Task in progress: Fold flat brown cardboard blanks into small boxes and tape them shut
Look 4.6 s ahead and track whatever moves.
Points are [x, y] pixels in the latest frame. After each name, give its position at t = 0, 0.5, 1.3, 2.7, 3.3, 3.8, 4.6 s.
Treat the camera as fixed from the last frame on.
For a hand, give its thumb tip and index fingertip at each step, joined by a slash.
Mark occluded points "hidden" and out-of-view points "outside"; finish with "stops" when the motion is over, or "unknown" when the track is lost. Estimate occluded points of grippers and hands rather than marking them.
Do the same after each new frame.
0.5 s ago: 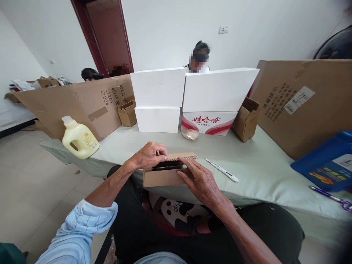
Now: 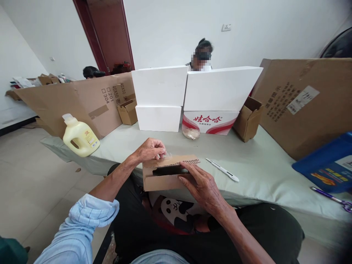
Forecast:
small brown cardboard box: [167, 172] [169, 175] [182, 170] [176, 161] [176, 164] [176, 160] [184, 158]
scrap of clear tape: [164, 153] [164, 145] [190, 126] hidden hidden hidden hidden
left hand: [165, 151]/[164, 153] [165, 144]/[163, 147] [188, 125]/[188, 128] [160, 157]/[169, 156] [162, 168]/[167, 155] [152, 173]/[159, 147] [166, 154]/[150, 138]
right hand: [182, 175]/[178, 163] [184, 178]/[180, 165] [198, 179]/[193, 164] [189, 155]/[186, 146] [187, 171]/[187, 165] [192, 169]/[194, 158] [211, 156]/[217, 147]

